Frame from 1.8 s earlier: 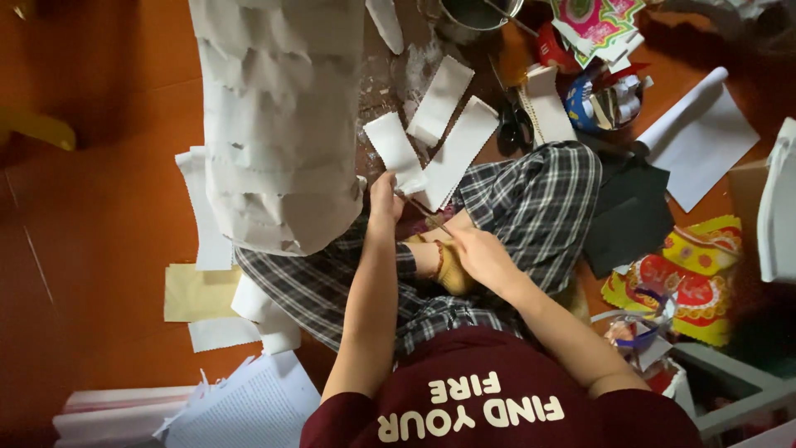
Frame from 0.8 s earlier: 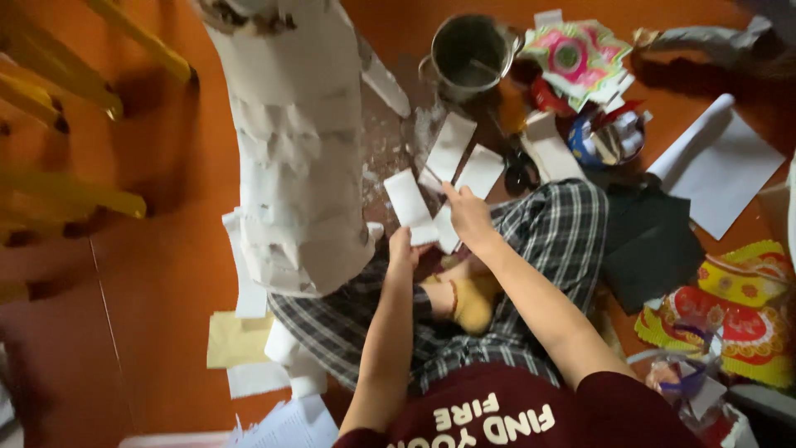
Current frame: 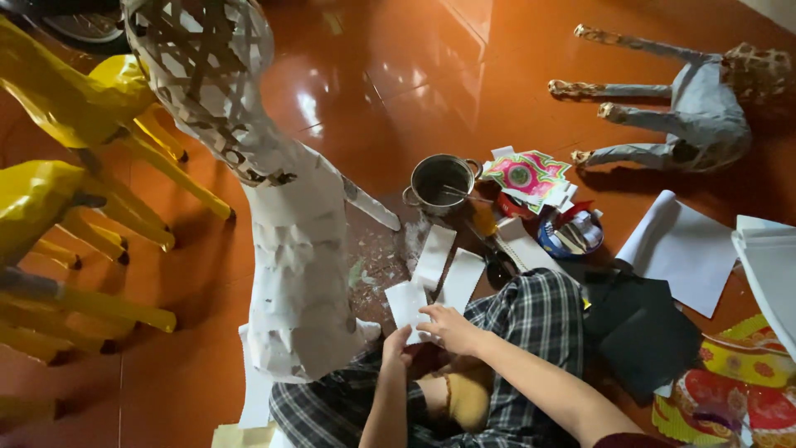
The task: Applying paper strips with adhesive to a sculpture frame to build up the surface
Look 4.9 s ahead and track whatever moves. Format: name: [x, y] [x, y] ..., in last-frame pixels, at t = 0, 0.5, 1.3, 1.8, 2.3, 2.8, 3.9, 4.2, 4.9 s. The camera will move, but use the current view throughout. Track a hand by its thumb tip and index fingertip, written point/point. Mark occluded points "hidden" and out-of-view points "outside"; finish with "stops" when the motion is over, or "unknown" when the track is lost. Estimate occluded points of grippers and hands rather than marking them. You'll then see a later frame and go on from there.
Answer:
white paper strip: [409, 310] [418, 311] [410, 299] [413, 302] [408, 309] [405, 321] [400, 322] [375, 291] [291, 198]
white paper strip: hidden [396, 315] [385, 313] [387, 318] [379, 319] [373, 339] stops
left hand: [405, 324]/[412, 324] [398, 333]/[406, 328] [408, 335]/[368, 324] [402, 347]/[372, 328] [403, 327]/[382, 303] [402, 329]/[401, 325] [375, 343]/[371, 329] [319, 324]/[320, 313] [197, 194]/[223, 205]
right hand: [423, 335]/[418, 327] [431, 313]/[426, 309] [428, 309]/[422, 305] [427, 311]/[424, 307] [423, 317]/[418, 311] [411, 327]/[411, 321] [416, 335]/[410, 327] [406, 273]/[404, 271] [302, 200]/[321, 197]

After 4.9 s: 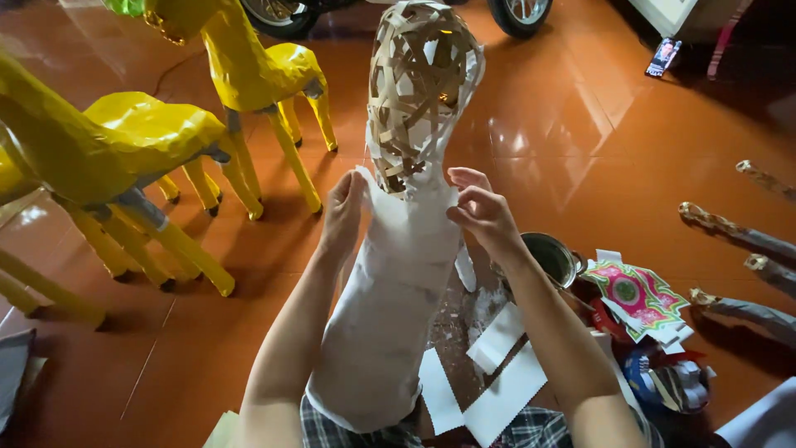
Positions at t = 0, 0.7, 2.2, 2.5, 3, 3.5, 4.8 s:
thin glue brush: [582, 279] [582, 279] [582, 279] [582, 279] [582, 279] [581, 275] [541, 292]
white paper strip: [408, 207] [413, 210] hidden hidden [430, 183] stops
white paper strip: [439, 391] [439, 391] [439, 391] [485, 340] [501, 342] [480, 351] [482, 348]
left hand: [354, 171]/[368, 189] [374, 172]/[369, 148] [477, 420]/[480, 417] [466, 402]/[466, 405] [463, 367]/[461, 371] [451, 376]/[458, 375] [446, 380]/[456, 382]
right hand: [446, 214]/[460, 219] [468, 197]/[464, 156] [502, 396]/[498, 380] [469, 410]/[461, 386] [471, 397]/[468, 377] [564, 290]/[566, 290] [534, 326]/[529, 317]

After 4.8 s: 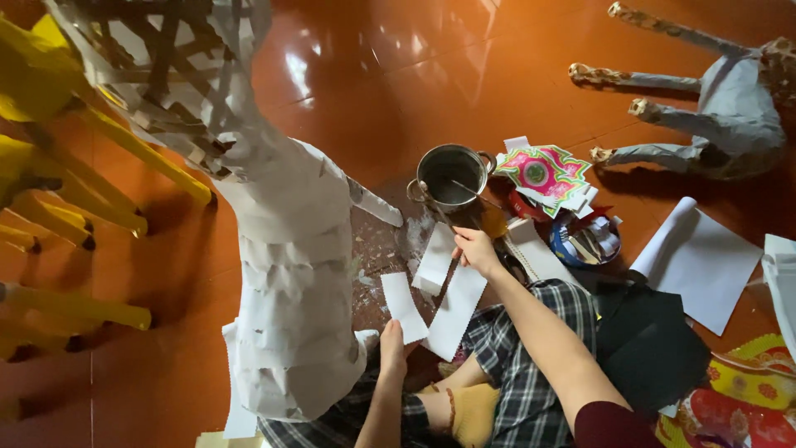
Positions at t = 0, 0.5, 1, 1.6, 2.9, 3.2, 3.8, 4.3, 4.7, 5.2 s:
thin glue brush: [444, 219] [433, 237] [341, 307] [366, 323] [390, 274] [437, 192] [486, 228] stops
white paper strip: [403, 307] [404, 309] [406, 302] [413, 299] [400, 290] [393, 290] [417, 283] [381, 248] [254, 139] [268, 131]
left hand: [396, 321]/[407, 316] [408, 325]/[402, 316] [401, 311]/[396, 309] [405, 305]/[404, 307] [398, 319]/[385, 307] [399, 323]/[402, 314] [405, 318]/[403, 313] [301, 325]/[305, 315] [141, 185]/[147, 176] [165, 123]/[185, 123]
right hand: [457, 237]/[451, 227] [462, 245]/[450, 241] [438, 307]/[420, 297] [466, 345]/[449, 331] [448, 282]/[434, 269] [466, 205]/[460, 191] [427, 298]/[434, 271] [398, 245]/[389, 237] [276, 153]/[288, 169] [267, 137]/[281, 147]

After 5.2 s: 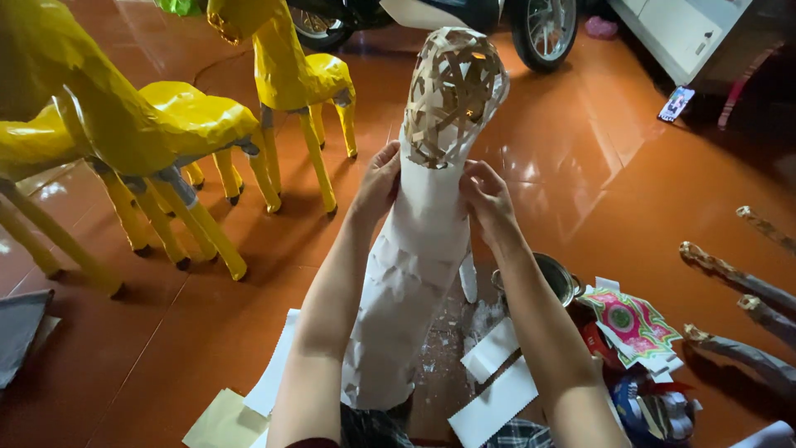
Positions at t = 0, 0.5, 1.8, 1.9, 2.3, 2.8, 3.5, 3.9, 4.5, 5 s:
thin glue brush: [609, 292] [609, 292] [609, 292] [609, 292] [609, 292] [609, 292] [609, 292] [609, 292] [609, 292] [569, 317]
white paper strip: hidden hidden hidden hidden hidden hidden [493, 427] [491, 432] [461, 380] [447, 403]
left hand: [402, 145]/[410, 151] [414, 153]/[420, 150] [399, 126]/[433, 134] [391, 124]/[427, 134] [391, 132]/[418, 131] [393, 124]/[424, 127] [461, 423]/[465, 418] [456, 427]/[457, 429] [444, 393]/[445, 393] [437, 422]/[440, 393]
right hand: [461, 179]/[463, 189] [463, 178]/[440, 175] [472, 164]/[449, 168] [488, 157]/[464, 147] [469, 170]/[484, 141] [470, 170]/[472, 138] [487, 406]/[488, 398] [492, 384]/[486, 374] [459, 410]/[457, 401] [543, 332]/[545, 339]

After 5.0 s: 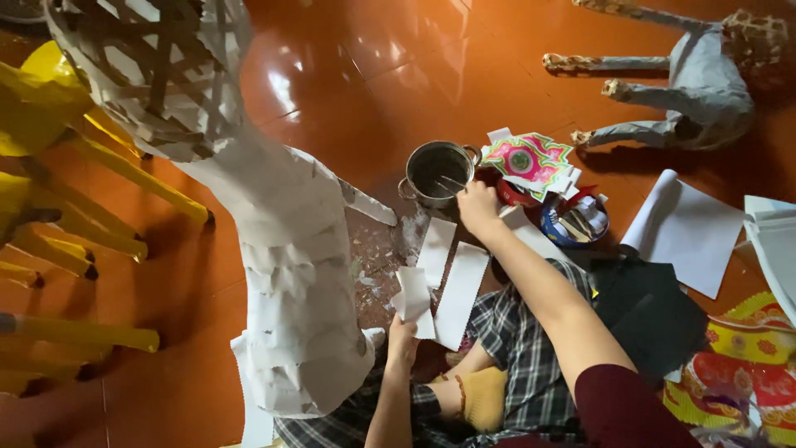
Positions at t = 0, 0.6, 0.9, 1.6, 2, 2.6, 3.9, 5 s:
thin glue brush: [458, 190] [435, 209] [440, 214] [429, 242] [436, 217] [429, 222] [448, 198] [444, 235]
white paper strip: [413, 307] [402, 304] [398, 304] [419, 304] [423, 304] [423, 307] [415, 305] [396, 298]
white paper strip: [414, 290] [400, 292] [394, 298] [427, 287] [433, 273] [433, 259] [435, 254] [426, 265]
left hand: [415, 325]/[405, 300] [397, 304]/[402, 307] [407, 319]/[401, 309] [434, 324]/[427, 306] [436, 325]/[433, 309] [432, 327]/[414, 301] [414, 328]/[405, 311] [406, 319]/[390, 303]
right hand: [456, 197]/[461, 202] [456, 231]/[453, 219] [463, 235]/[459, 229] [429, 270]/[427, 269] [434, 268]/[441, 266] [459, 253]/[449, 240] [469, 235]/[466, 228] [459, 270]/[462, 254]

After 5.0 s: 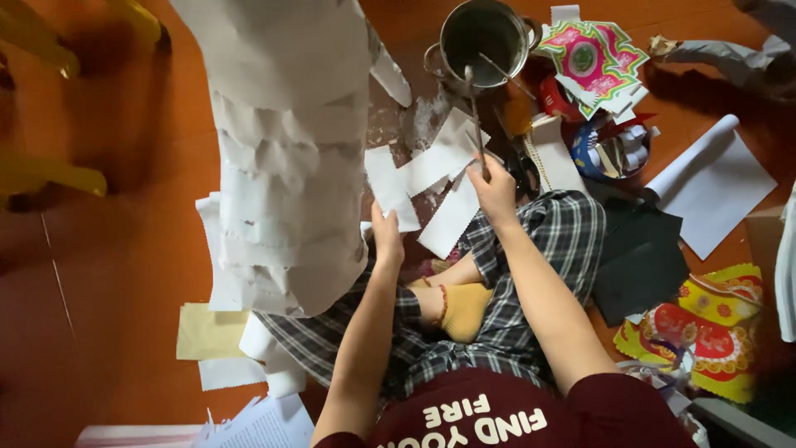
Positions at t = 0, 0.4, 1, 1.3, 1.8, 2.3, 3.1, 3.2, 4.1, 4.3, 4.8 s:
thin glue brush: [478, 128] [408, 195] [412, 224] [428, 237] [422, 203] [427, 165] [522, 118] stops
white paper strip: [391, 188] [394, 196] [395, 201] [394, 195] [395, 196] [392, 199] [401, 196] [402, 209] [195, 5] [210, 14] [202, 9]
left hand: [396, 211]/[381, 191] [397, 211]/[387, 203] [393, 210]/[389, 211] [388, 204]/[385, 208] [391, 205]/[390, 208] [389, 208]/[389, 209] [396, 234]/[367, 192] [399, 235]/[388, 217] outside outside outside
right hand: [468, 171]/[475, 153] [443, 220]/[427, 201] [458, 244]/[440, 230] [477, 268]/[457, 249] [463, 236]/[443, 212] [454, 192]/[435, 174] [420, 207]/[419, 206] [409, 219]/[403, 208] outside outside outside

